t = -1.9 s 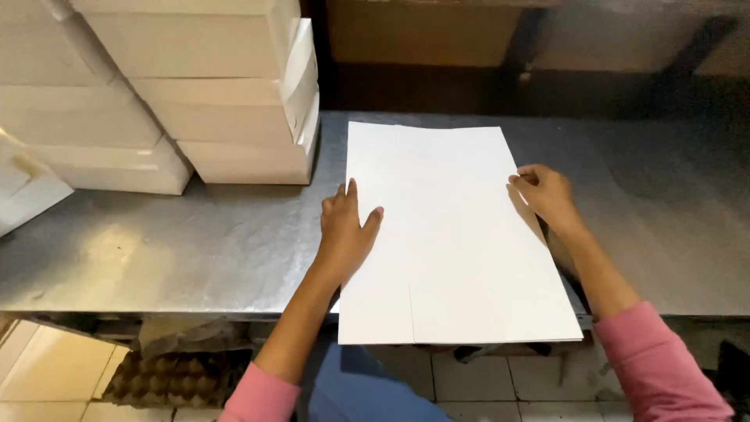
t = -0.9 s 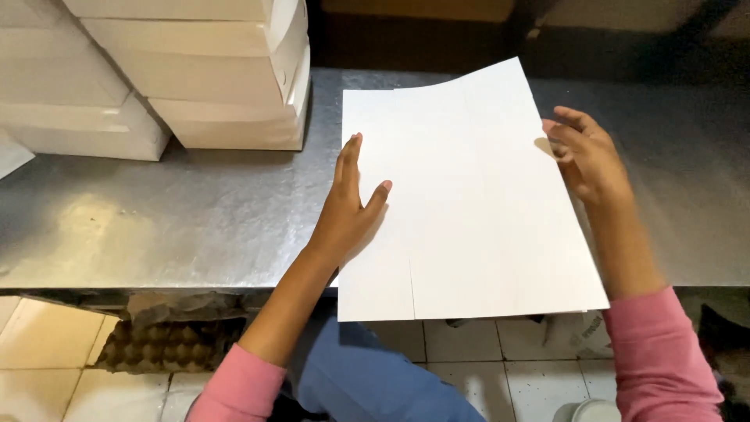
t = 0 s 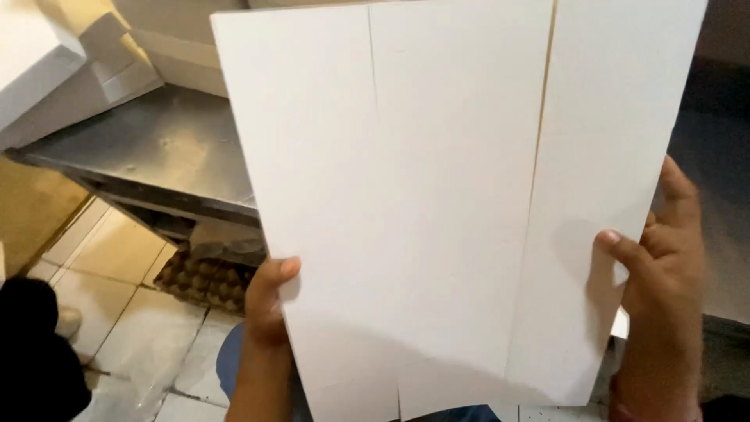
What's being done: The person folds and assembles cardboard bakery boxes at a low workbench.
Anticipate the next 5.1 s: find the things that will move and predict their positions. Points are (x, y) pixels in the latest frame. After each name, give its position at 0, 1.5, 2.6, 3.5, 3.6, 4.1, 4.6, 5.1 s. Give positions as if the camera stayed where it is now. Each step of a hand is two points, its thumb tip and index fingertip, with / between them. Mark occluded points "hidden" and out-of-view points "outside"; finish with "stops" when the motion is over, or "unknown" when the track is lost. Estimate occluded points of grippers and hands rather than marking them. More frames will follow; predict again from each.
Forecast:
white foldable cardboard bakery box: (451, 205) (351, 319) (348, 333) (254, 365) (226, 338) (269, 237) (288, 246) (311, 249)
left hand: (288, 258)/(325, 219) (230, 339)/(248, 319) outside unknown
right hand: (601, 229)/(632, 167) (418, 267)/(434, 232) (473, 274)/(453, 239) (470, 273)/(440, 272) (466, 253)/(436, 237) (437, 414)/(433, 401) (416, 317)/(422, 301) (438, 336)/(389, 305)

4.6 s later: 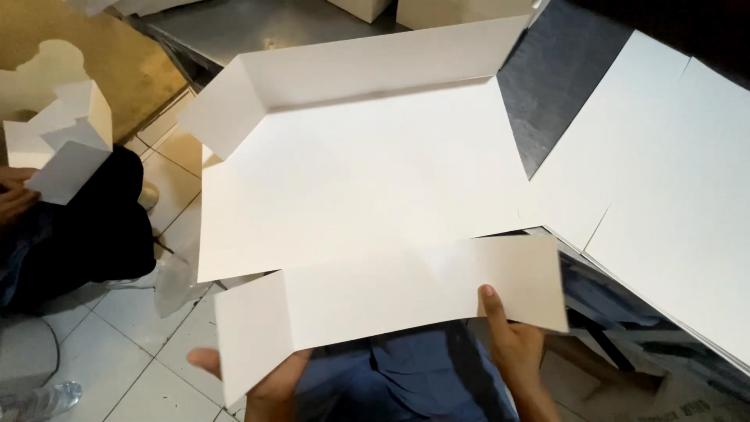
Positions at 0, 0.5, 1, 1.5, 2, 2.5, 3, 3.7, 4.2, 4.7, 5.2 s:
white foldable cardboard bakery box: (369, 188) (397, 194) (429, 202) (399, 205) (488, 265) (519, 272) (535, 324) (544, 303) (401, 259) (418, 256) (371, 216)
left hand: (236, 331)/(279, 282) (311, 256)/(308, 248) (339, 285)/(328, 233) (339, 282)/(335, 240) (194, 328)/(184, 302) (375, 185)/(359, 105) (373, 244)/(399, 231) (368, 234)/(386, 214) (358, 187)/(359, 194) (423, 248)/(409, 260) (439, 260)/(449, 235)
right hand: (487, 293)/(494, 278) (539, 316)/(479, 270) (483, 271)/(494, 256) (473, 276)/(474, 220) (629, 265)/(641, 270) (691, 257)/(694, 261) (679, 264)/(717, 242) (680, 237)/(686, 217) (462, 343)/(466, 277) unknown

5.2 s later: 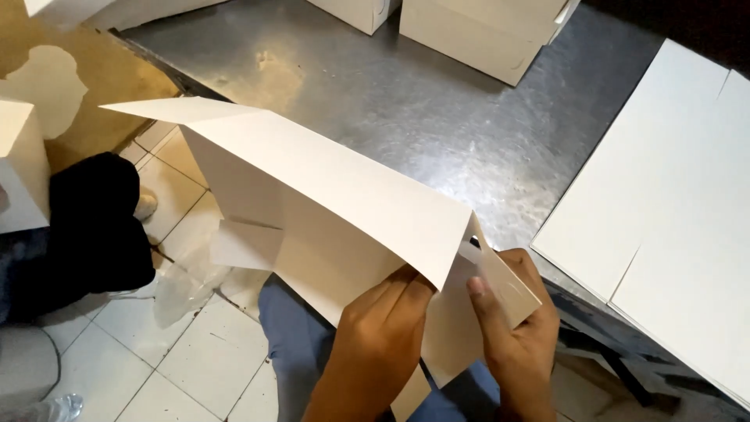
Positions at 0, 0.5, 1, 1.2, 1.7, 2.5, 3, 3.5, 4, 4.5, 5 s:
white foldable cardboard bakery box: (352, 246) (343, 251) (342, 251) (326, 254) (342, 255) (323, 272) (333, 255) (386, 236) (399, 210) (416, 197) (420, 187)
left hand: (421, 295)/(432, 270) (421, 310)/(429, 295) (421, 324)/(427, 314) (432, 322)/(440, 307) (446, 311)/(437, 280) (434, 324)/(434, 286) (435, 341)/(439, 318) (501, 366)/(505, 296) (438, 388)/(438, 368) (498, 355)/(484, 367) (472, 345)/(480, 315)
right hand: (475, 276)/(471, 274) (454, 302)/(462, 271) (464, 335)/(466, 282) (460, 326)/(462, 275) (469, 314)/(471, 292) (468, 312)/(472, 308) (440, 330)/(475, 302) (506, 341)/(494, 286) (618, 301)/(581, 269) (562, 301)/(539, 292) (529, 328)/(531, 297)

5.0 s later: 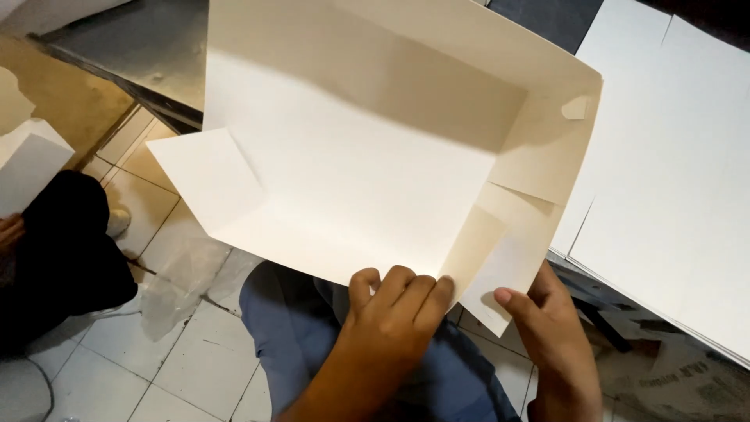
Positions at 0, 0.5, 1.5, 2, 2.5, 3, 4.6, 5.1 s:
white foldable cardboard bakery box: (375, 158) (383, 155) (378, 159) (371, 151) (381, 154) (392, 161) (309, 292) (317, 273)
left hand: (438, 313)/(444, 282) (432, 311)/(443, 273) (439, 314)/(450, 280) (436, 311)/(447, 272) (453, 326)/(462, 282) (466, 336)/(479, 293) (393, 402)/(394, 374) (399, 312)/(400, 291)
right hand: (500, 288)/(502, 257) (498, 303)/(491, 266) (495, 297)/(482, 268) (470, 307)/(469, 300) (480, 301)/(480, 312) (481, 318)/(495, 331) (452, 273)/(450, 256) (441, 270)/(430, 268)

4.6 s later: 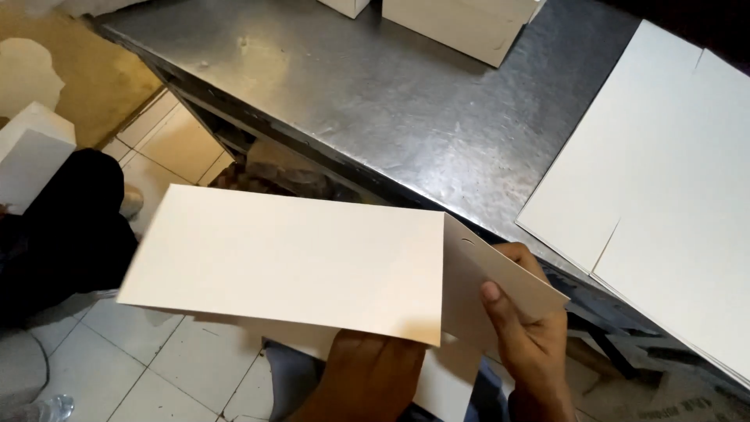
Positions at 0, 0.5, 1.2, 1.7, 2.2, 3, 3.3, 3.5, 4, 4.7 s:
white foldable cardboard bakery box: (340, 287) (351, 270) (338, 284) (339, 300) (352, 281) (365, 277) (364, 278) (363, 279) (363, 280) (370, 240)
left hand: (410, 403)/(414, 375) (425, 315)/(428, 295) (468, 357)/(470, 322) (467, 355)/(468, 321) (456, 347)/(465, 310) (454, 308)/(457, 285) (464, 312)/(468, 287) (466, 313)/(470, 283) (477, 328)/(473, 295) (467, 396)/(462, 313)
right hand: (482, 283)/(477, 267) (471, 278)/(459, 276) (477, 280)/(480, 276) (468, 292)/(476, 284) (471, 335)/(479, 296) (482, 300)/(487, 310) (483, 302)/(488, 314) (481, 301)/(485, 306) (471, 306)/(484, 306) (476, 346)/(482, 287)

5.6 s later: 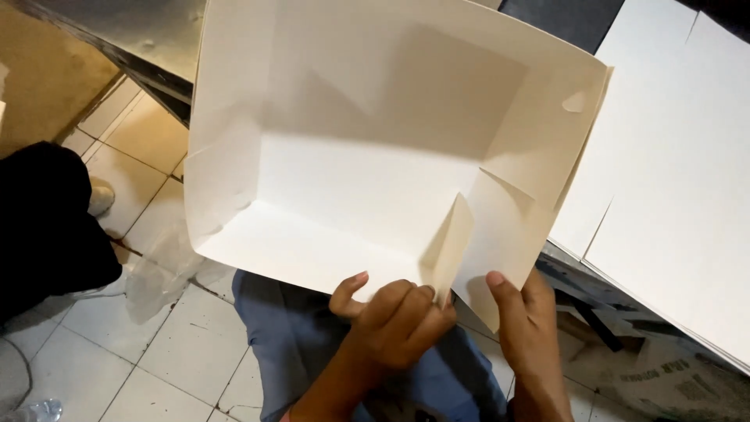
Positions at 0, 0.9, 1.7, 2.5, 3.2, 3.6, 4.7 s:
white foldable cardboard bakery box: (375, 158) (392, 156) (382, 146) (365, 140) (358, 139) (367, 138) (464, 141)
left hand: (437, 295)/(437, 317) (449, 305)/(433, 277) (422, 287)/(426, 254) (436, 294)/(447, 258) (429, 309)/(446, 277) (439, 309)/(451, 278) (365, 302)/(376, 296)
right hand: (503, 272)/(490, 260) (488, 298)/(478, 255) (475, 291)/(474, 262) (471, 299)/(484, 263) (478, 288)/(463, 290) (470, 287)/(465, 291) (525, 286)/(606, 202)

